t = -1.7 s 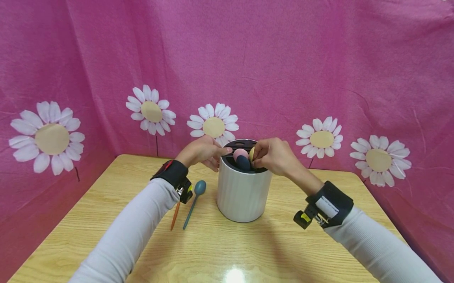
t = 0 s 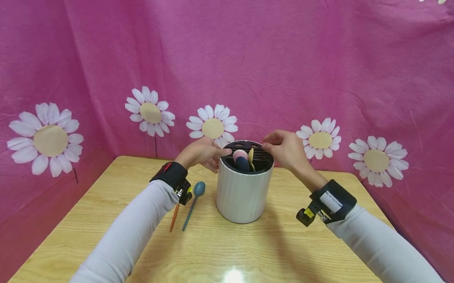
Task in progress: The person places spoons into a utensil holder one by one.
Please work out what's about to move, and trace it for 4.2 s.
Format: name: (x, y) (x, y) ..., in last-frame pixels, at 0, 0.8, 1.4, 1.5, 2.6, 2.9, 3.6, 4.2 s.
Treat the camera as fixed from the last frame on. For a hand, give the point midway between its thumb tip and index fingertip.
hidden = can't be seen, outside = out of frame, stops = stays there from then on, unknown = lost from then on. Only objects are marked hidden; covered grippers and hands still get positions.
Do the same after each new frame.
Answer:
left hand: (232, 156) (231, 156) (232, 156) (232, 156) (230, 157) (229, 156) (230, 156) (220, 152)
right hand: (265, 143) (265, 153) stops

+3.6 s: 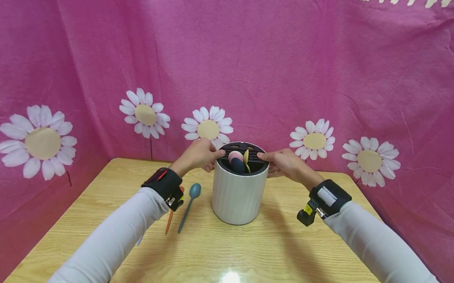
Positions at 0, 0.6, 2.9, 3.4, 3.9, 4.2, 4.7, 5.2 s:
left hand: (225, 157) (215, 153) unknown

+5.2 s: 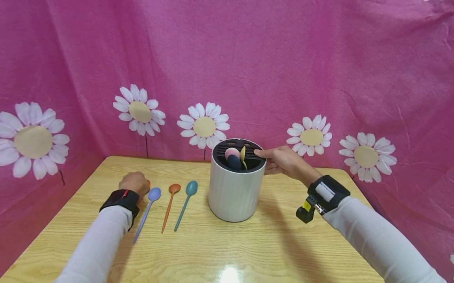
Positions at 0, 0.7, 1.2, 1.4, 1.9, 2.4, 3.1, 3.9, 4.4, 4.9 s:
orange plastic spoon: (148, 183) (151, 186) (168, 185) (174, 184) (183, 176) (190, 167) (198, 155) (213, 127) (219, 120) (229, 125)
left hand: (149, 186) (163, 183) (175, 179) (181, 180) (190, 172) (196, 162) (206, 149) (218, 125) (226, 116) (234, 119)

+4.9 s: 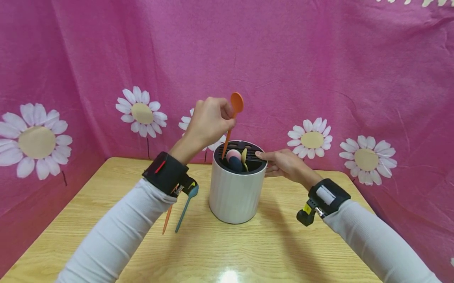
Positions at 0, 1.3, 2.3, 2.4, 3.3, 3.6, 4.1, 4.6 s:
orange plastic spoon: (231, 127) (229, 150) (228, 152) (228, 152) (231, 161) stops
left hand: (236, 120) (232, 152) (230, 158) stops

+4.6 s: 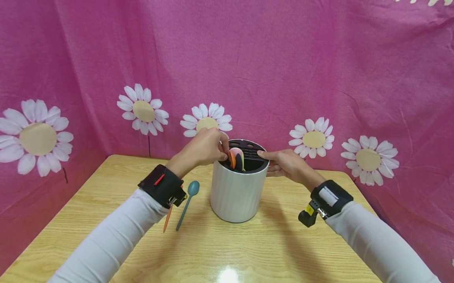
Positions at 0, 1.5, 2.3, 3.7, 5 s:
left hand: (229, 155) (203, 152) (173, 171) (161, 199) (159, 199)

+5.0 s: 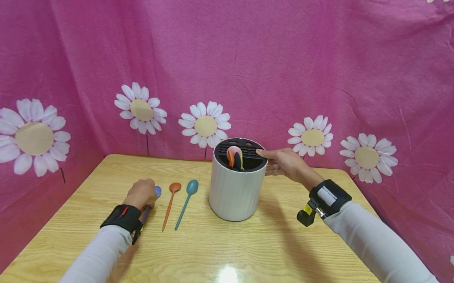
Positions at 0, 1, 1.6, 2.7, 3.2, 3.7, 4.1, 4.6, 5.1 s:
lavender plastic spoon: (148, 211) (147, 210) (147, 207) (152, 194) (159, 188) (169, 179) (179, 173) (191, 165) (201, 153)
left hand: (158, 198) (156, 196) (156, 196) (163, 183) (170, 177) (181, 170) (192, 165) (203, 155) (211, 146)

